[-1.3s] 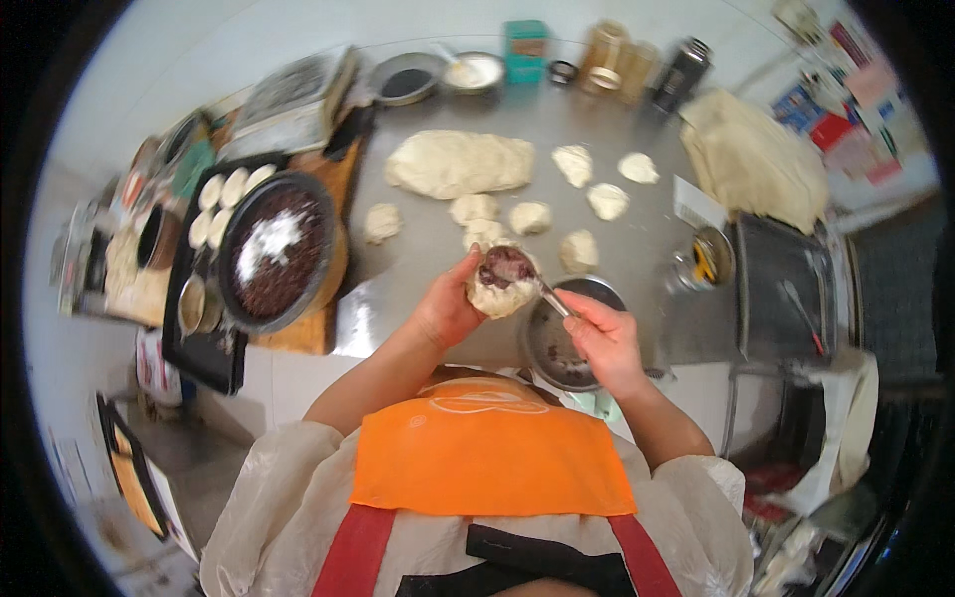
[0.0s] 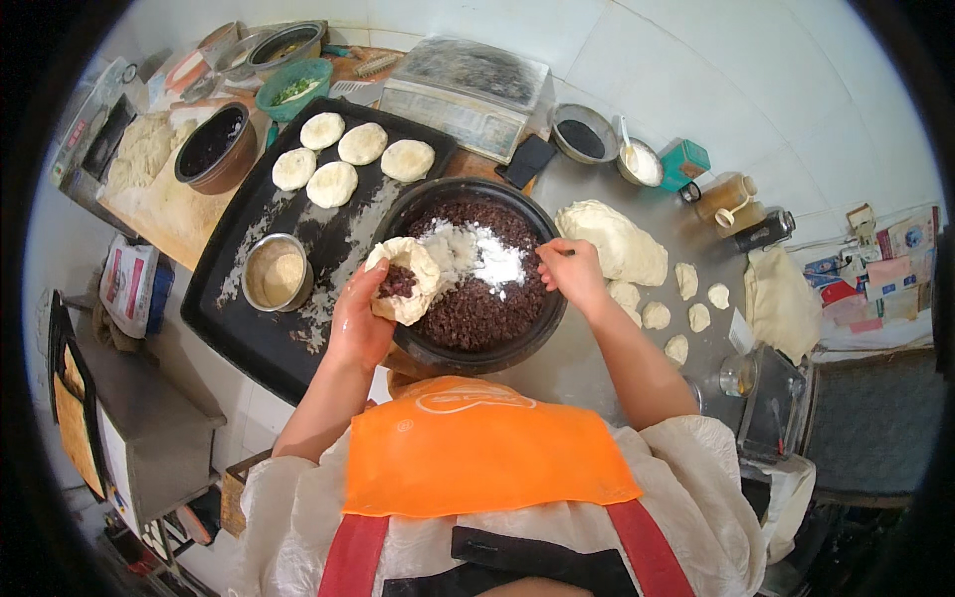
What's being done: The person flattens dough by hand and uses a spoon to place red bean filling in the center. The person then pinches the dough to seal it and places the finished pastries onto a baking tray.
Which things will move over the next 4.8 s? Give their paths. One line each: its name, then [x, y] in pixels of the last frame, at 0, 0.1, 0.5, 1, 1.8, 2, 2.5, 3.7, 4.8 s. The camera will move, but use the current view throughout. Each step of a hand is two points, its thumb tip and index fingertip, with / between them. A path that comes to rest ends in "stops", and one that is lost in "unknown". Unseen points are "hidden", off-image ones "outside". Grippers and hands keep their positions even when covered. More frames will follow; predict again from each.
dough wrapper with red bean filling: [403, 279] [410, 278] [409, 280] [410, 279] [427, 270] [459, 264] [467, 266] [449, 236] [470, 249]
metal spoon: [543, 254] [541, 249] [535, 261] [527, 232] [526, 248] [490, 257] [515, 259] hidden [508, 297]
left hand: [378, 265]/[393, 248] [386, 264]/[401, 247] [384, 267]/[403, 250] [379, 266]/[399, 251] [386, 250]/[409, 242] [429, 226]/[466, 226] [430, 228]/[474, 226] [418, 212]/[449, 202] [451, 221]/[473, 215]
right hand: [543, 250]/[538, 257] [541, 246]/[538, 253] [539, 255]/[535, 263] [541, 257]/[540, 243] [540, 244]/[529, 242] [500, 273]/[496, 253] [534, 252]/[521, 252] [481, 260]/[484, 228] [477, 249]/[478, 201]

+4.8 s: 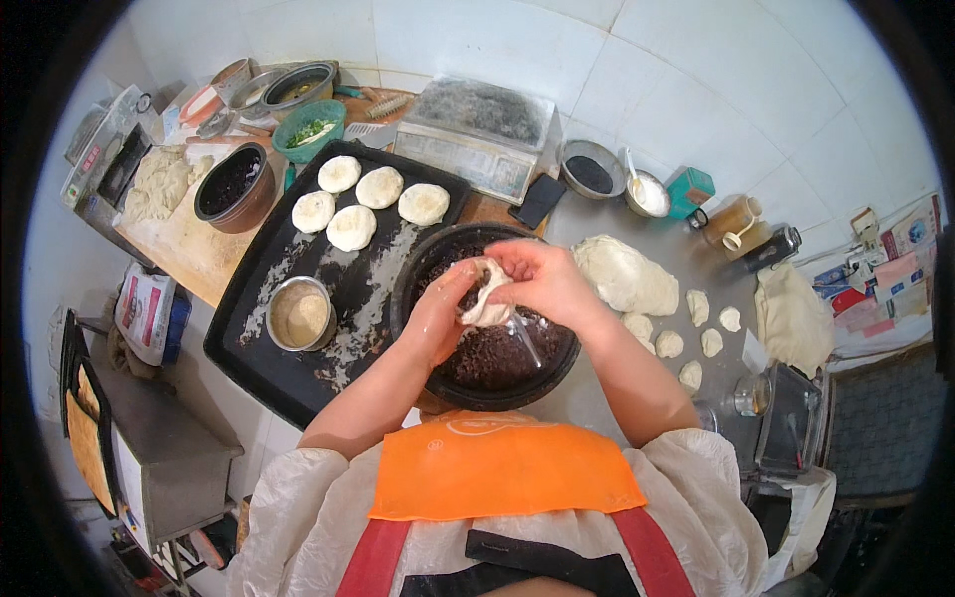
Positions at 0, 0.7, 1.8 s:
dough wrapper with red bean filling: [486, 293] [451, 295] [417, 321]
left hand: [468, 267]/[488, 260] [433, 268]/[460, 264] [361, 269]/[410, 256]
right hand: [493, 293]/[491, 247] [457, 325]/[448, 298] [428, 321]/[432, 312]

